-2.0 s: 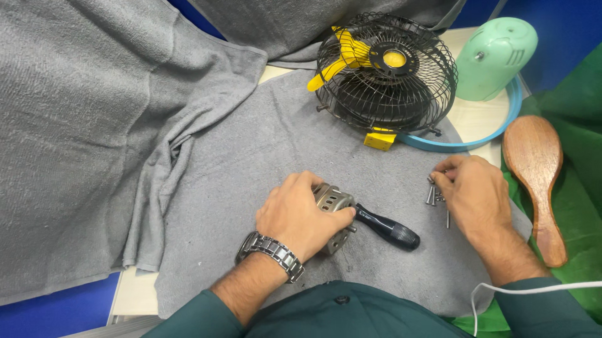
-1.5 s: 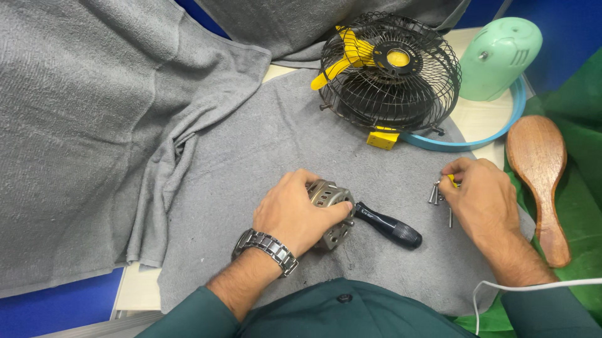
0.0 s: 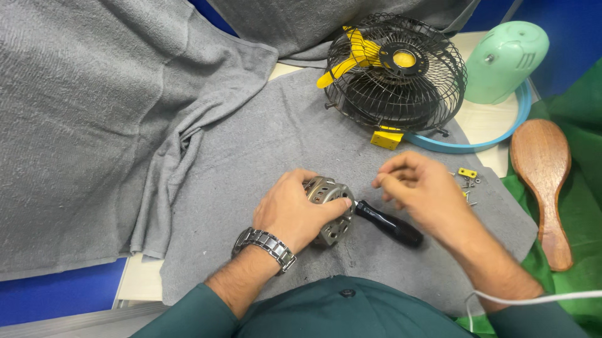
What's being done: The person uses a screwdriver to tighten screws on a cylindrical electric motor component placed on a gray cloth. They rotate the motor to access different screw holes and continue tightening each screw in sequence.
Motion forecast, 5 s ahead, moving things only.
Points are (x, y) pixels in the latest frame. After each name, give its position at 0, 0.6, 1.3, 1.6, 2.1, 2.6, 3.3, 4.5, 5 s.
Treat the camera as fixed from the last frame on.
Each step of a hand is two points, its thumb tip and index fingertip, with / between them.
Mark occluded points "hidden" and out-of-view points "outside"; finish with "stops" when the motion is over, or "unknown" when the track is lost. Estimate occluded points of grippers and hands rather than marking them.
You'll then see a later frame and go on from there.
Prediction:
cylindrical metal electric motor: (326, 208) (333, 214) stops
small metal nut: (375, 184) (352, 181) (351, 197) (349, 196) (346, 194) hidden hidden hidden hidden
left hand: (348, 204)/(315, 180) (358, 216)/(323, 187) (360, 220)/(327, 189) (359, 221)/(327, 190) (354, 218)/(326, 190) (352, 214)/(326, 189) stops
right hand: (386, 177)/(383, 173) (357, 186)/(355, 179) (359, 198)/(357, 194) (357, 196)/(355, 191) (355, 196)/(350, 188) (360, 199)/(356, 190) (364, 204)/(352, 185) stops

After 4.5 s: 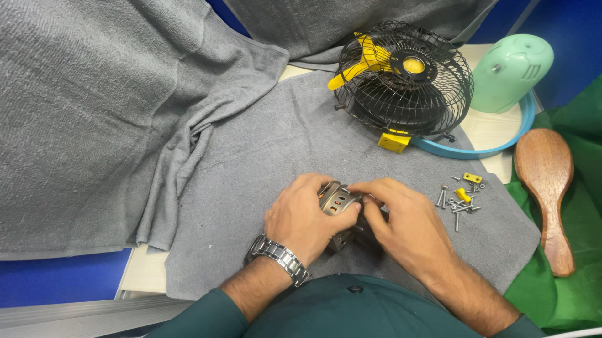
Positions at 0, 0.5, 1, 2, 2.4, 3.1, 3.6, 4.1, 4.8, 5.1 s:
left hand: (357, 210)/(331, 186) (356, 210)/(331, 186) (356, 209)/(329, 186) (355, 209)/(331, 189) (355, 214)/(333, 191) (359, 225)/(337, 196) (359, 227)/(340, 192) (361, 220)/(337, 193) stops
right hand: (368, 200)/(358, 185) (367, 201)/(355, 187) (366, 200)/(354, 183) (369, 202)/(356, 187) (358, 199)/(358, 192) (354, 199)/(365, 203) (353, 201)/(369, 201) (360, 198)/(367, 201) (370, 199)/(363, 190) (369, 203)/(363, 188)

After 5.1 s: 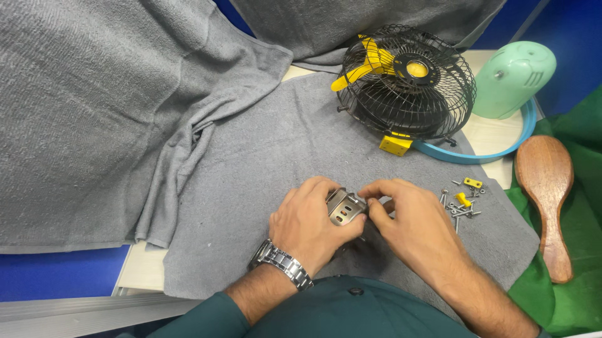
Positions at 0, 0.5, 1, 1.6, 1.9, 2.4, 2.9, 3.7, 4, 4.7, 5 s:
cylindrical metal electric motor: (343, 215) (342, 216) (342, 216) (342, 213) (341, 213) (341, 214) (341, 216) (336, 217) (328, 221) (315, 220) (323, 219)
small metal nut: (357, 200) (357, 201) hidden hidden hidden hidden hidden hidden (363, 227) (349, 204) (343, 194)
left hand: (360, 221)/(338, 194) (360, 222)/(337, 194) (360, 222)/(338, 197) (359, 221)/(337, 197) (360, 220)/(337, 195) (360, 220)/(337, 195) (359, 222)/(336, 197) (353, 220)/(330, 194) (341, 227)/(322, 196) (328, 221)/(305, 191) (336, 222)/(316, 191)
right hand: (370, 206)/(364, 191) (361, 205)/(361, 196) (360, 201)/(363, 195) (371, 201)/(362, 188) (372, 203)/(361, 189) (372, 204)/(361, 191) (370, 205)/(360, 194) (382, 189)/(381, 183) (394, 193)/(390, 184) (355, 224)/(357, 212) (349, 200)/(346, 189)

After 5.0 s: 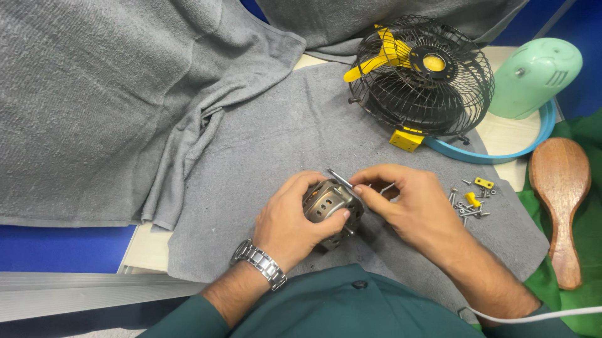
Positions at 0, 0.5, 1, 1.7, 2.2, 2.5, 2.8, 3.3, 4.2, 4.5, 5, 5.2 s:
cylindrical metal electric motor: (331, 210) (338, 211) (337, 209) (341, 210) (347, 212) (353, 214) stops
small metal nut: (353, 186) (352, 188) (352, 190) (357, 193) (361, 194) (372, 200) (372, 203) (369, 201) (372, 201) (370, 202) (367, 200) (366, 198)
long silver bolt: (387, 188) hidden hidden (386, 193) (388, 194) (404, 201) (402, 204) (400, 204) (401, 200) hidden hidden hidden
left hand: (344, 214)/(325, 182) (356, 218)/(336, 186) (355, 214)/(336, 188) (359, 215)/(339, 186) (363, 223)/(341, 191) (374, 230)/(342, 185) (386, 242)/(349, 187) (378, 236)/(347, 189) (378, 236)/(347, 188) (372, 228)/(344, 185) stops
right hand: (358, 192)/(356, 181) (359, 200)/(352, 188) (355, 197)/(355, 186) (358, 194)/(366, 194) (364, 197)/(372, 194) (374, 200)/(381, 202) (376, 206)/(384, 206) (372, 206)/(380, 207) (373, 205)/(377, 201) (377, 210)/(374, 199) (387, 222)/(373, 202) (385, 219)/(369, 198)

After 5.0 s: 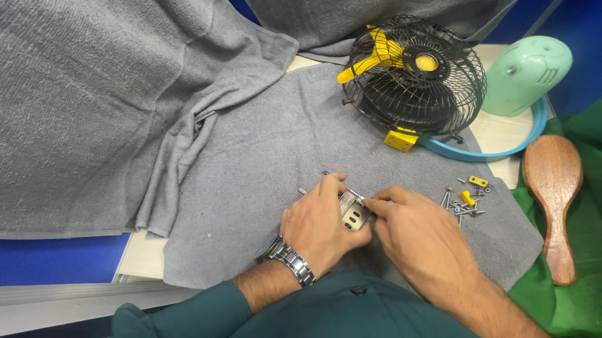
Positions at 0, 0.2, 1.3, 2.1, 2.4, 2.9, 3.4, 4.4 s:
left hand: (368, 228)/(341, 182) (367, 224)/(341, 181) (366, 247)/(338, 185) (363, 244)/(342, 190) (364, 244)/(342, 189) (362, 243)/(340, 190) (363, 240)/(341, 190) (361, 238)/(339, 188)
right hand: (383, 222)/(369, 202) (381, 219)/(365, 198) (366, 204)/(370, 201) (375, 208)/(375, 197) (369, 206)/(372, 198) (370, 209)/(367, 197) (366, 204)/(370, 204) (368, 212)/(367, 200)

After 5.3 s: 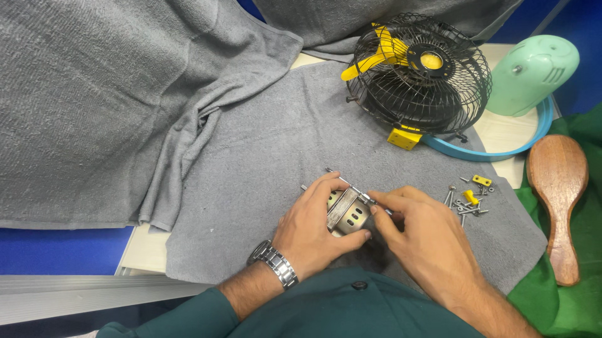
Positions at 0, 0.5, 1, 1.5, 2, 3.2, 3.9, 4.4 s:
long silver bolt: (388, 211) (393, 200) (393, 199) (393, 198) (395, 201) hidden hidden hidden

